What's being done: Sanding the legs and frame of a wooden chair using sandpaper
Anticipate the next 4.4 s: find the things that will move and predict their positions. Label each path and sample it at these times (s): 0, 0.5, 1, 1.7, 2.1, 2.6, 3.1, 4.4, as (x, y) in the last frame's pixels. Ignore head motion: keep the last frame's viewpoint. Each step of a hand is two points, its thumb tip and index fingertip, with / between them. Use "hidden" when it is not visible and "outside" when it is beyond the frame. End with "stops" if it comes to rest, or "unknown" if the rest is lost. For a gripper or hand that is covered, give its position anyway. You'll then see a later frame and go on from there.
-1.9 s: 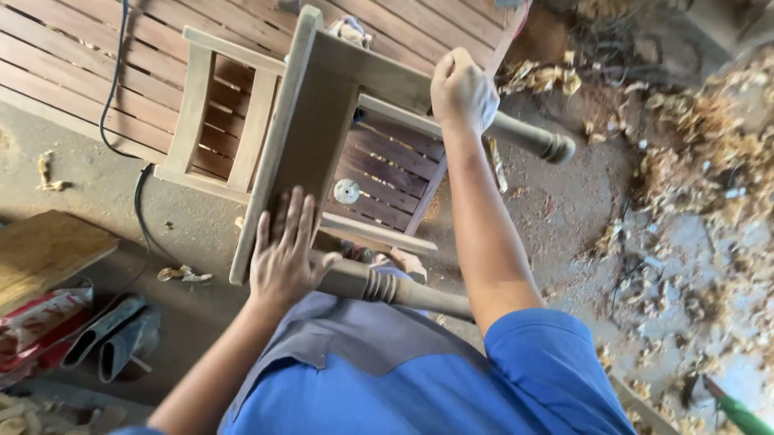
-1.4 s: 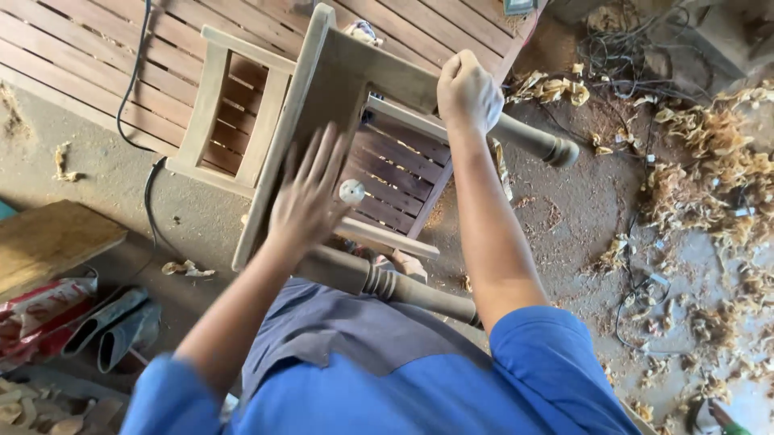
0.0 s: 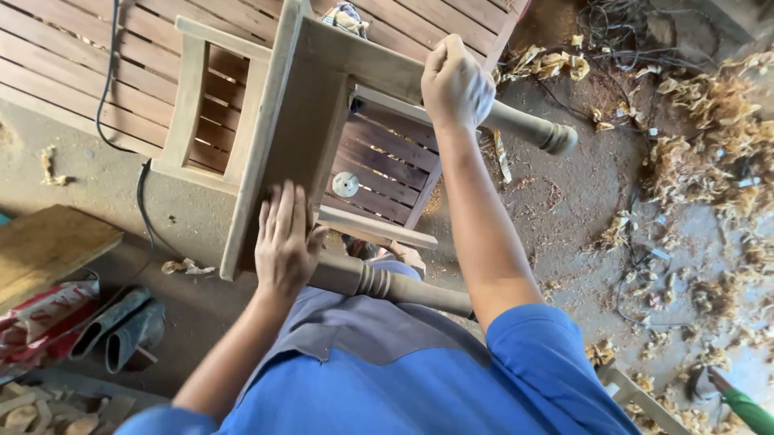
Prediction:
wooden chair with turned legs: (312, 133) (314, 122) (339, 70) (301, 140) (306, 149) (306, 150) (308, 144) (326, 140)
folded piece of sandpaper: (277, 203) (270, 192) hidden hidden (235, 186) (249, 200) hidden hidden
left hand: (329, 230)/(299, 189) (334, 214)/(297, 167) (352, 119)/(331, 72) (325, 211)/(318, 181) (267, 211)/(245, 174) (266, 229)/(264, 198) (287, 124)/(243, 123) (313, 35)/(273, 34)
right hand: (448, 45)/(438, 60) (450, 52)/(439, 60) (439, 47)/(433, 64) (439, 62)/(429, 67) (444, 57)/(434, 66) (443, 62)/(435, 71) (437, 55)/(428, 74) (440, 63)/(433, 70)

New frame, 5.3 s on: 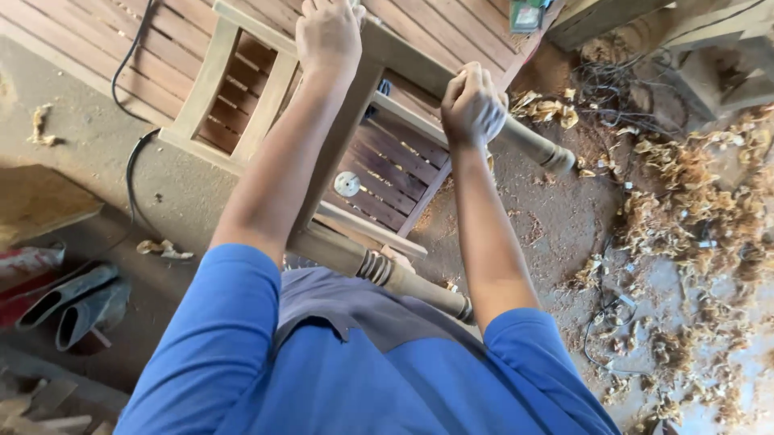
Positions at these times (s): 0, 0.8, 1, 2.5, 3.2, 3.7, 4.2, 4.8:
wooden chair with turned legs: (345, 127) (348, 125) (339, 130) (336, 150) (312, 199) (312, 203) (297, 217) (320, 172)
folded piece of sandpaper: (356, 12) (323, 59) (262, 199) hidden hidden (253, 212) (228, 255) (252, 215)
left hand: (358, 13)/(332, 6) (331, 71)/(303, 44) (277, 197)/(252, 193) (336, 71)/(333, 68) (306, 139)/(294, 140) (270, 210)/(242, 203) (245, 242)/(229, 234) (310, 138)/(279, 126)
right hand: (467, 76)/(460, 79) (475, 75)/(467, 81) (471, 84)/(461, 87) (399, 258)/(408, 250) (419, 259)/(417, 254) (418, 265)/(413, 265) (413, 267)/(408, 269) (417, 264)/(412, 262)

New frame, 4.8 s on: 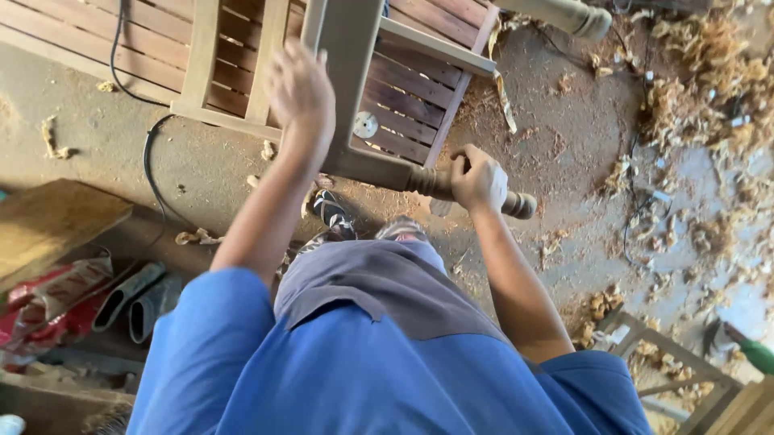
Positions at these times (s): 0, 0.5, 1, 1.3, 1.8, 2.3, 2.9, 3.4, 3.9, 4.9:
wooden chair with turned legs: (348, 66) (365, 49) (375, 44) (371, 32) (367, 49) (358, 45) (342, 80) (328, 108) (358, 85) (348, 111)
folded piece of sandpaper: (286, 140) (298, 99) hidden hidden hidden hidden (279, 168) (233, 113) (441, 103) (350, 167)
left hand: (321, 57)/(288, 50) (313, 90)/(283, 89) unknown
right hand: (459, 160)/(453, 162) (466, 160)/(462, 161) (466, 158)/(464, 160) (463, 162)/(460, 162) (465, 157)/(462, 156) (466, 153)/(460, 159) (470, 156)/(460, 158) (459, 160)/(454, 151) (432, 126)/(441, 109) (351, 164)/(342, 155)

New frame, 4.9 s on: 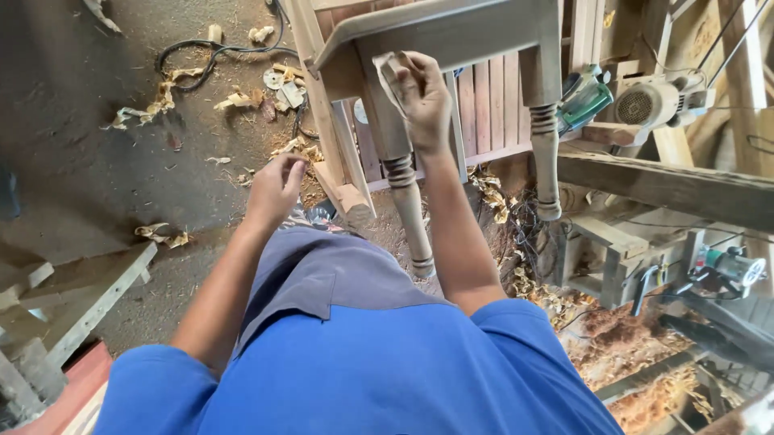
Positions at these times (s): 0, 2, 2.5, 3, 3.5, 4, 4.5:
wooden chair with turned legs: (447, 42) hidden hidden hidden (463, 65) (493, 68) (479, 46)
folded piece of sandpaper: (393, 77) (378, 131) (380, 115) (400, 107) (383, 94) (362, 77) (378, 115)
right hand: (400, 75)/(398, 64) (367, 131)/(388, 135) (376, 117)/(390, 123) (385, 108)/(408, 115) (395, 147)/(391, 132) (490, 159)/(503, 156) (568, 94)/(558, 102)

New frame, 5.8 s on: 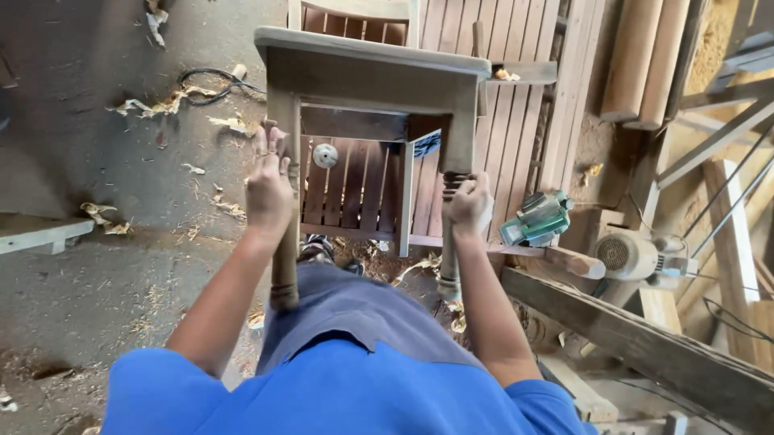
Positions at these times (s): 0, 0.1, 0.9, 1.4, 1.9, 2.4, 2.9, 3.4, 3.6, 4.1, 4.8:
wooden chair with turned legs: (369, 97) (370, 91) (378, 94) (379, 91) (381, 91) (379, 97) (384, 94) (381, 116) (381, 120) (363, 125) (375, 138)
folded piece of sandpaper: (269, 130) (269, 102) (275, 94) (278, 66) (279, 62) (274, 175) (279, 217) (284, 258) (273, 250) (248, 232) (257, 170)
left hand: (275, 160)/(269, 123) (278, 134)/(271, 95) (284, 114)/(278, 85) (285, 89)/(282, 78) (284, 84)/(282, 61) (279, 183)/(271, 160) (282, 76)/(280, 65) (292, 267)/(281, 245) (283, 215)/(273, 193) (307, 250)/(278, 227) (302, 184)/(271, 175)

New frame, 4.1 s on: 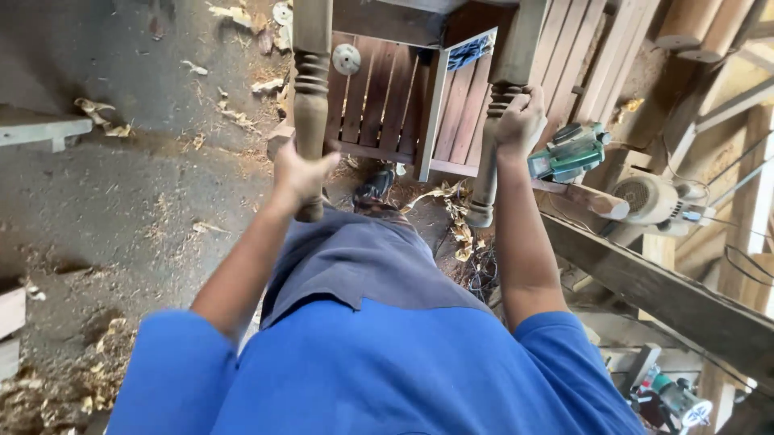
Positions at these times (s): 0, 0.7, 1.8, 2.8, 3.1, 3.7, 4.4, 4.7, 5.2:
wooden chair with turned legs: (411, 18) (423, 37) (418, 15) outside outside outside outside outside outside
folded piece of sandpaper: (281, 139) (292, 64) (280, 131) hidden hidden (288, 127) (289, 107) hidden hidden
left hand: (343, 164)/(312, 136) (345, 85)/(306, 73) (340, 143)/(288, 110) (339, 176)/(303, 138) (343, 128)/(301, 93) (345, 154)/(301, 120) (343, 128)/(312, 112) (333, 185)/(325, 180) (332, 171)/(290, 138)

